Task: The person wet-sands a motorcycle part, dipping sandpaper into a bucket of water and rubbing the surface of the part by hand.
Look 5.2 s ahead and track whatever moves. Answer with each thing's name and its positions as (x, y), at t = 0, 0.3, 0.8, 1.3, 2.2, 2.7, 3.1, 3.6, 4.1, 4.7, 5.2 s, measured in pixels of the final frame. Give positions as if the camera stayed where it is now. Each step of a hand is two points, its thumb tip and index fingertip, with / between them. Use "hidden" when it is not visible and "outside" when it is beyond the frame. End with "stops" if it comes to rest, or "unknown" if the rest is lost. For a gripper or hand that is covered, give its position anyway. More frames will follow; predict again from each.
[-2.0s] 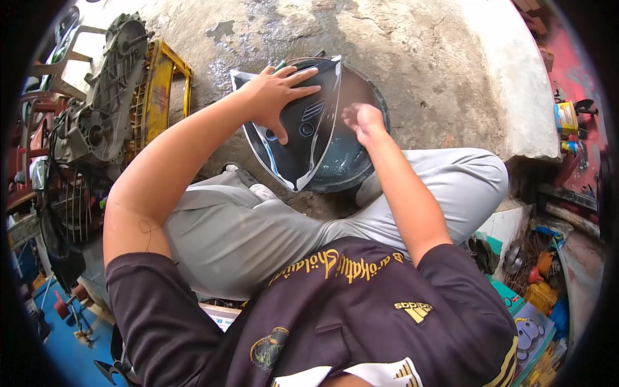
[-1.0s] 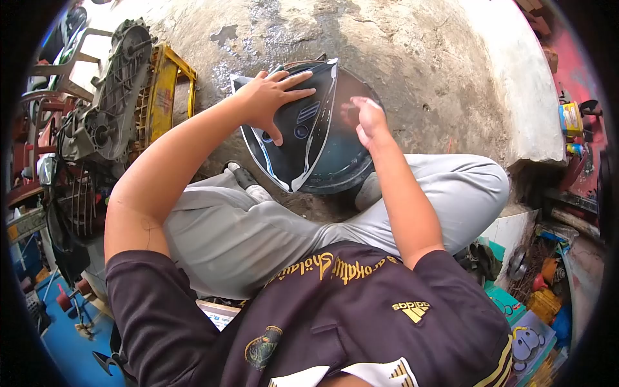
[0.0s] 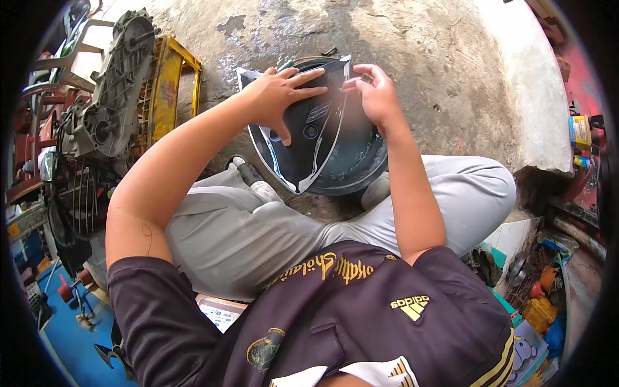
small folded piece of sandpaper: hidden hidden hidden hidden hidden hidden hidden hidden (371, 107) (372, 100) (327, 74)
left hand: (279, 135)/(325, 89) (277, 137)/(326, 89) (279, 137)/(326, 90) (279, 140)/(319, 98) (267, 126)/(303, 82) (270, 125)/(303, 81) (263, 110)/(290, 69) (273, 107)/(296, 73) (277, 114)/(308, 84) (258, 106)/(274, 69) (268, 108)/(275, 76)
right hand: (355, 81)/(350, 71) (354, 119)/(356, 116) (354, 88)/(344, 91) (352, 103)/(345, 105) (312, 104)/(301, 100) (352, 110)/(349, 104) (355, 106)/(350, 103) (319, 70)/(311, 58) (370, 100)/(365, 87) (370, 92)/(363, 78) (319, 63)/(300, 47)

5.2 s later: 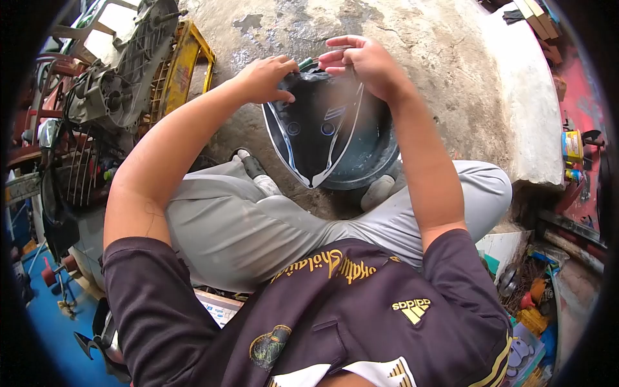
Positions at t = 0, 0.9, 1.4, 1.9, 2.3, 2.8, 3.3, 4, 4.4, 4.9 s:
black triangular motorcycle fairing panel: (312, 116) (326, 120) (328, 120) (327, 120) (320, 124) (322, 119) (331, 105) (322, 103) stops
small folded piece of sandpaper: (350, 71) (375, 89) (387, 98) hidden hidden hidden hidden hidden hidden hidden
left hand: (288, 99)/(297, 70) (297, 100)/(312, 70) (304, 120)/(332, 99) (290, 90)/(299, 69) (296, 89)/(300, 72) (314, 79)/(319, 76) (344, 67)/(351, 59) (309, 99)/(298, 55) (308, 101)/(300, 56) (304, 120)/(319, 74)
right hand: (345, 59)/(328, 44) (352, 124)/(348, 129) (377, 76)/(364, 74) (386, 118)/(376, 116) (353, 132)/(351, 137) (352, 133)/(349, 136) (352, 134)/(343, 126) (349, 122)/(347, 120) (348, 157)/(350, 153) (348, 157)/(346, 156)

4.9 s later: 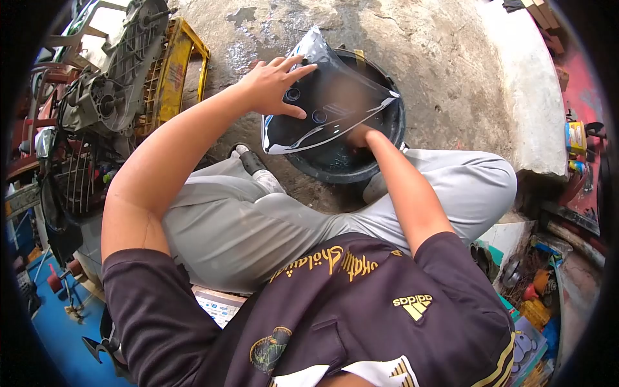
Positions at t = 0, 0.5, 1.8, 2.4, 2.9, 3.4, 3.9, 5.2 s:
small folded piece of sandpaper: hidden hidden (349, 127) (344, 44) (347, 92) (348, 140) (302, 77) (333, 129)
left hand: (301, 114)/(314, 66) (298, 112)/(316, 66) (299, 112)/(315, 66) (297, 113)/(317, 69) (278, 100)/(284, 56) (263, 112)/(285, 59) (267, 116)/(260, 78) (268, 100)/(280, 58)
right hand: (349, 148)/(346, 148) (344, 145)/(344, 141) (358, 134)/(336, 138) (344, 41)/(327, 38) (350, 149)/(351, 148) (353, 149)/(332, 145) (303, 78)/(285, 78) (335, 141)/(316, 132)

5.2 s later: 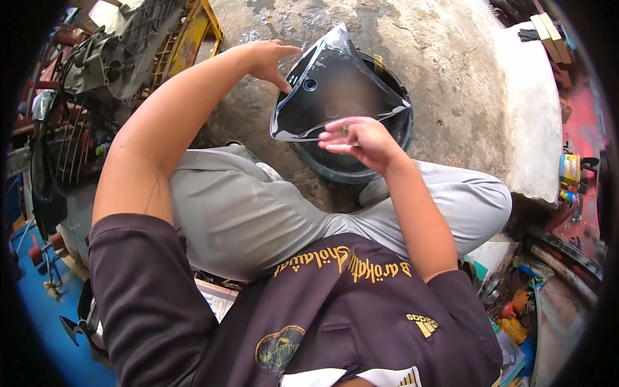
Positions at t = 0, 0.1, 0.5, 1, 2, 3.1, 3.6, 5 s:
small folded piece of sandpaper: (346, 129) (330, 125) (357, 124) (362, 109) (373, 79) hidden (365, 138) hidden
left hand: (284, 90)/(301, 51) (286, 89)/(303, 50) (290, 86)/(303, 51) (307, 78)/(327, 51) (302, 92)/(313, 51) (274, 101)/(305, 52) (275, 100)/(305, 52) (299, 98)/(327, 51)
right hand: (348, 141)/(328, 129) (332, 134)/(313, 123) (346, 110)/(327, 97) (348, 145)/(346, 142) (370, 90)/(352, 69) (345, 106)/(323, 96) (367, 146)/(348, 140) (373, 91)/(363, 77)

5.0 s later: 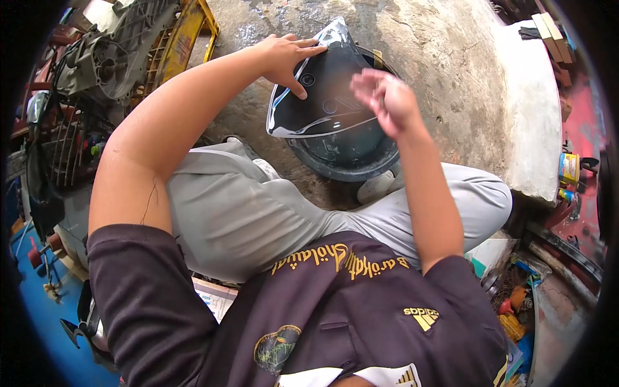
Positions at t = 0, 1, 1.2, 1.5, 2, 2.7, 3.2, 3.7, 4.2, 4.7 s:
black triangular motorcycle fairing panel: (328, 86) (330, 86) (330, 86) (330, 85) (331, 87) (331, 85) (331, 87) (332, 87) (336, 88) (342, 91)
small folded piece of sandpaper: hidden (374, 112) (378, 66) (384, 28) (387, 51) (390, 86) (387, 30) (401, 58) (413, 87) (423, 116)
left hand: (297, 94)/(325, 46) (296, 94)/(324, 48) (297, 96)/(322, 49) (298, 96)/(322, 49) (297, 96)/(321, 50) (295, 94)/(322, 49) (296, 94)/(323, 49) (297, 95)/(323, 48) (298, 94)/(323, 48) (341, 87)/(364, 46)
right hand: (373, 87)/(362, 73) (374, 122)/(355, 105) (371, 69)/(358, 55) (376, 32)/(366, 16) (365, 139)/(359, 141) (386, 87)/(366, 71) (385, 31)/(367, 18) (357, 149)/(359, 151) (373, 148)/(363, 147) (424, 127)/(413, 106)

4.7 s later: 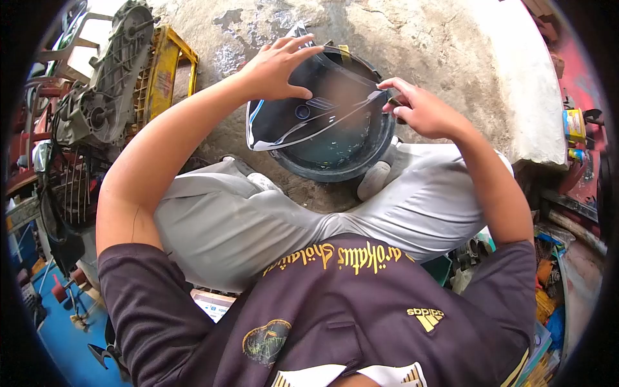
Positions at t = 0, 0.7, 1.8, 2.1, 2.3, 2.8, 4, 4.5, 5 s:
black triangular motorcycle fairing panel: (307, 95) (337, 68) (327, 115) (328, 115) (328, 114) (332, 95) (327, 105) stops
small folded piece of sandpaper: (395, 101) hidden (429, 118) (425, 113) (424, 63) (377, 58) (340, 69) (354, 65) (376, 65)
left hand: (306, 91)/(320, 45) (341, 52)/(334, 27) (332, 87)/(324, 65) (329, 79)/(341, 47) (338, 82)/(350, 51) (318, 98)/(341, 64) (313, 91)/(310, 52) stops
right hand: (397, 112)/(383, 93) (396, 124)/(385, 117) (437, 129)/(421, 109) (429, 119)/(423, 105) (428, 71)/(424, 63) (385, 60)/(384, 57) (347, 69)/(343, 67) (361, 62)/(358, 62) (378, 59)/(375, 60)

